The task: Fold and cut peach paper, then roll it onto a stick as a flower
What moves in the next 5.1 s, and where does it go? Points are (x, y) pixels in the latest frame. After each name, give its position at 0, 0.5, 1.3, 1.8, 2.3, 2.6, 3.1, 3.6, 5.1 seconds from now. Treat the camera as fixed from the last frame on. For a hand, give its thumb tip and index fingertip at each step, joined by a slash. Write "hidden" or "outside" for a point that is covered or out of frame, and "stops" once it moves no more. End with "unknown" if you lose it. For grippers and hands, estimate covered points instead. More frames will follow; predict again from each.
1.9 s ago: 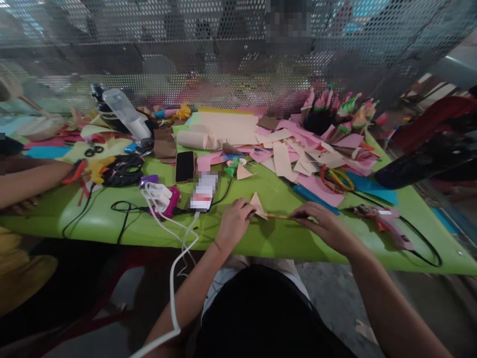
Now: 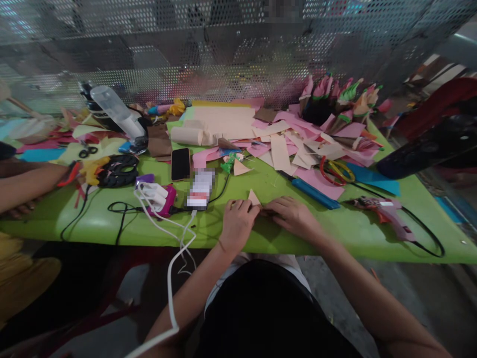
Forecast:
left hand: (254, 214)/(259, 210) (256, 211)/(258, 209) (256, 210)/(259, 208) (256, 210)/(258, 210) (254, 211)/(257, 210) (255, 209)/(256, 209) (255, 209)/(256, 209) (253, 217)/(256, 210) (257, 216)/(256, 199)

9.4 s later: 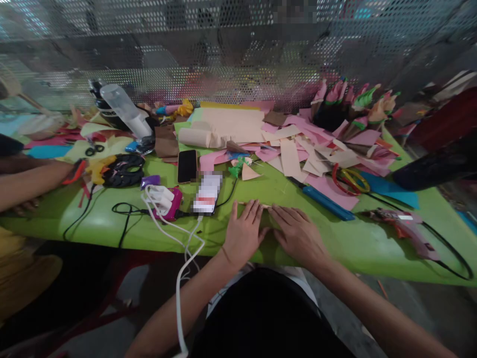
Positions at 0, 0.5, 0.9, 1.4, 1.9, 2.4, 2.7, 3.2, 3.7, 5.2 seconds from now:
peach paper triangle: (265, 207) (265, 200) (265, 206) (265, 185) (266, 188) (248, 177) (245, 174) (248, 176) (253, 174) (265, 178)
thin yellow stick: hidden hidden hidden (265, 202) (274, 204) (277, 190) (270, 184) (265, 174) hidden (278, 185)
left hand: (268, 222)/(264, 203) (267, 220)/(264, 201) (267, 223)/(264, 204) (251, 205)/(252, 184) (262, 187)/(259, 176) (239, 175)/(240, 167) (237, 173)/(237, 169) (240, 169)/(236, 173) (252, 175)/(248, 175) (250, 176)/(248, 173)
right hand: (275, 222)/(267, 207) (274, 221)/(267, 204) (274, 221)/(266, 207) (282, 206)/(277, 197) (283, 208)/(277, 208) (299, 199)/(290, 194) (277, 179)/(269, 175) (263, 176)/(257, 173) (265, 181)/(253, 166) (274, 170)/(276, 170)

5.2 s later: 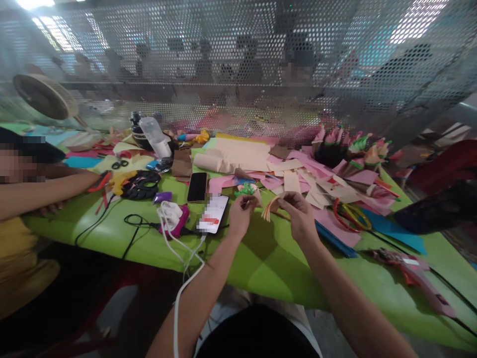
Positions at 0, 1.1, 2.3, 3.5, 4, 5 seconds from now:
left hand: (255, 202)/(254, 200) (268, 219)/(272, 204) (257, 198)/(253, 199) (256, 199)/(256, 200) (262, 205)/(261, 207) (262, 206)/(261, 212)
right hand: (278, 200)/(280, 200) (271, 199)/(276, 203) (266, 204)/(267, 206) stops

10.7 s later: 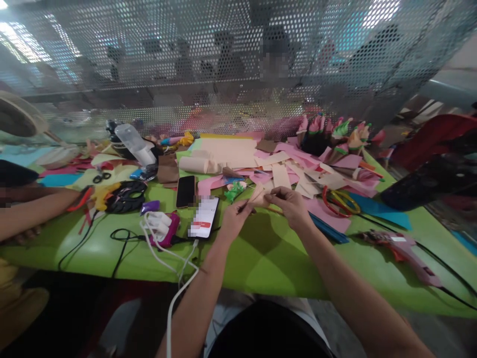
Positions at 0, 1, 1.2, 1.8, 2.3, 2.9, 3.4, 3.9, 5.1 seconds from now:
peach paper triangle: (259, 197) (260, 197) (262, 199) (265, 202) (264, 202) (264, 203) (264, 202) (266, 204) (257, 197)

